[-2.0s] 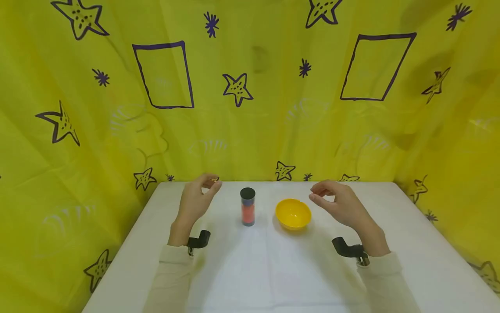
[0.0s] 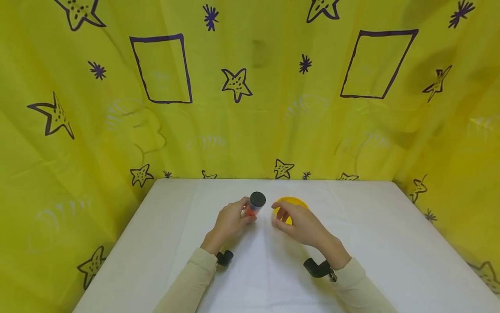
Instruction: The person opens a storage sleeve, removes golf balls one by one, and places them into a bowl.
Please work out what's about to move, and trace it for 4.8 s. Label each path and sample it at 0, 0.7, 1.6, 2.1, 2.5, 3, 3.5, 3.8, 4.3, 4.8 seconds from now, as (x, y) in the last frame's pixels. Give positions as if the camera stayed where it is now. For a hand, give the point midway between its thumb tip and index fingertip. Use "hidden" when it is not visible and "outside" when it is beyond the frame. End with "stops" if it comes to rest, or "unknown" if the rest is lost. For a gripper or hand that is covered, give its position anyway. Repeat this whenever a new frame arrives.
clear plastic tube: (253, 208) (261, 209) (261, 208) (261, 209) (259, 211) (258, 212) (256, 216) (255, 218) (254, 220) (250, 217)
black round cap: (258, 199) (277, 203) (279, 205) (280, 206) (278, 207) (277, 209) (276, 213) stops
blue golf ball: (255, 206) (268, 206) (270, 206) (270, 208) (268, 210) (267, 211) (266, 215) (265, 218) (264, 221) (261, 217)
orange golf ball: (248, 215) (249, 213) (247, 210) (248, 211) (246, 213) (244, 212) (242, 215) (241, 217) (240, 220) (237, 217)
left hand: (258, 211) (265, 212) (264, 211) (265, 214) (264, 215) (263, 217) (260, 221) (258, 225) (257, 227) (253, 224)
right hand: (276, 217) (279, 207) (281, 207) (281, 209) (280, 211) (279, 213) (277, 217) (276, 221) stops

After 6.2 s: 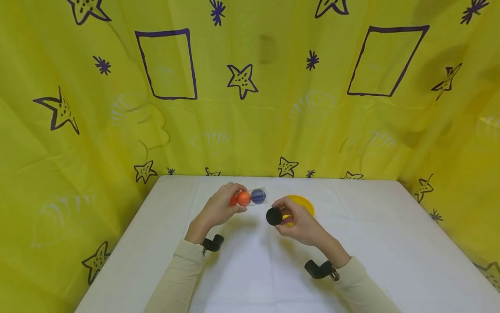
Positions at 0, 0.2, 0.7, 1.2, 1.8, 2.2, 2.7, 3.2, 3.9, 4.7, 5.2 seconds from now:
clear plastic tube: (248, 197) (248, 196) (247, 195) (247, 195) (247, 195) (248, 195) (251, 197) (255, 200) stops
black round cap: (274, 217) (271, 220) (265, 230) (264, 236) (264, 241) stops
blue golf ball: (258, 197) (257, 195) (257, 193) (257, 194) (257, 192) (258, 194) (263, 197) (267, 201) (279, 205) (281, 205) (287, 201)
orange golf ball: (244, 198) (243, 197) (242, 196) (242, 196) (243, 195) (244, 195) (248, 197) (252, 199) (263, 202) stops
orange golf ball: (234, 200) (233, 200) (232, 198) (232, 198) (233, 198) (233, 198) (235, 197) (238, 199) (248, 200) stops
left hand: (249, 201) (249, 200) (249, 199) (248, 199) (249, 198) (250, 198) (254, 200) (257, 203) stops
right hand: (278, 219) (276, 223) (269, 232) (268, 238) (269, 242) (270, 242) (275, 226) (281, 211) (281, 208) (285, 208) (291, 204)

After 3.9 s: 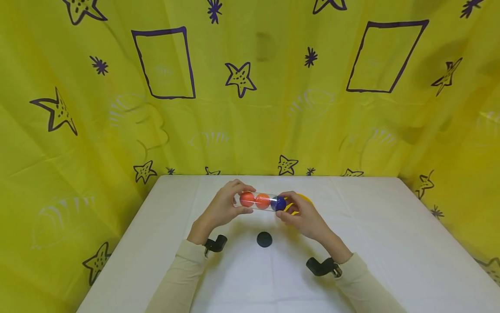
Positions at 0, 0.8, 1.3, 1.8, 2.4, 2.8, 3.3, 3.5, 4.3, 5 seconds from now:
blue golf ball: (278, 203) (281, 203) (287, 199) (297, 195) (302, 196) (302, 200) (300, 206) (299, 207) (290, 213) (290, 213)
orange golf ball: (248, 199) (249, 200) (247, 199) (238, 198) stops
right hand: (281, 206) (284, 207) (290, 203) (301, 197) (307, 197) (306, 201) (304, 207) (304, 208) (306, 199) (290, 203)

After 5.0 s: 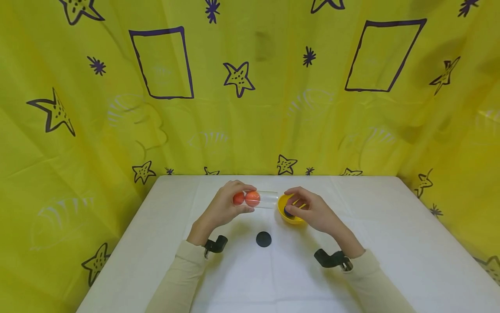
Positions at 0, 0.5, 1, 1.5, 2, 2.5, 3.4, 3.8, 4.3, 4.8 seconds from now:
orange golf ball: (252, 198) (255, 200) (268, 200) (281, 201) (282, 201) (284, 201) (297, 194) (302, 192) (305, 194) (304, 198)
orange golf ball: (239, 198) (241, 199) (252, 199) (264, 199) (267, 199) (266, 198) (255, 197) (250, 197) (244, 197) (239, 196)
right hand: (289, 202) (282, 206) (283, 205) (284, 204) (285, 204) (287, 204) (301, 196) (305, 194) (308, 195) (308, 199)

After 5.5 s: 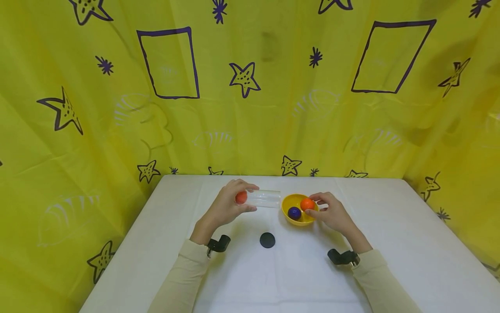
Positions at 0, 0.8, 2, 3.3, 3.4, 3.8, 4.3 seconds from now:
orange golf ball: (241, 197) (241, 197) (244, 200) (288, 204) (289, 204) (292, 201) (298, 198)
right hand: (311, 206) (314, 203) (298, 203) (289, 207) (290, 207) (294, 204) (299, 200)

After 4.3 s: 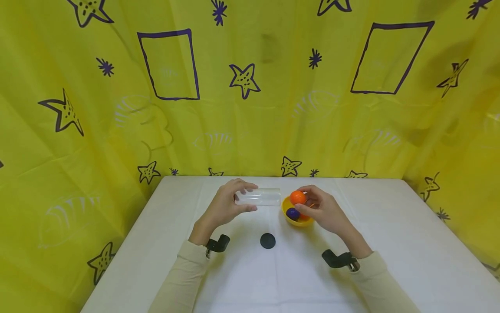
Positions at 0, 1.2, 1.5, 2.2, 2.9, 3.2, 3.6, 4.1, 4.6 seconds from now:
clear plastic tube: (258, 197) (256, 192) (256, 192) (256, 192) (255, 193) (255, 193) (255, 196) (255, 201) (253, 206)
orange golf ball: (298, 198) (308, 199) (308, 203) (308, 210) (304, 215) (302, 218) stops
right hand: (299, 201) (310, 200) (311, 204) (310, 211) (308, 215) (309, 214) (312, 207) (322, 201) (331, 195)

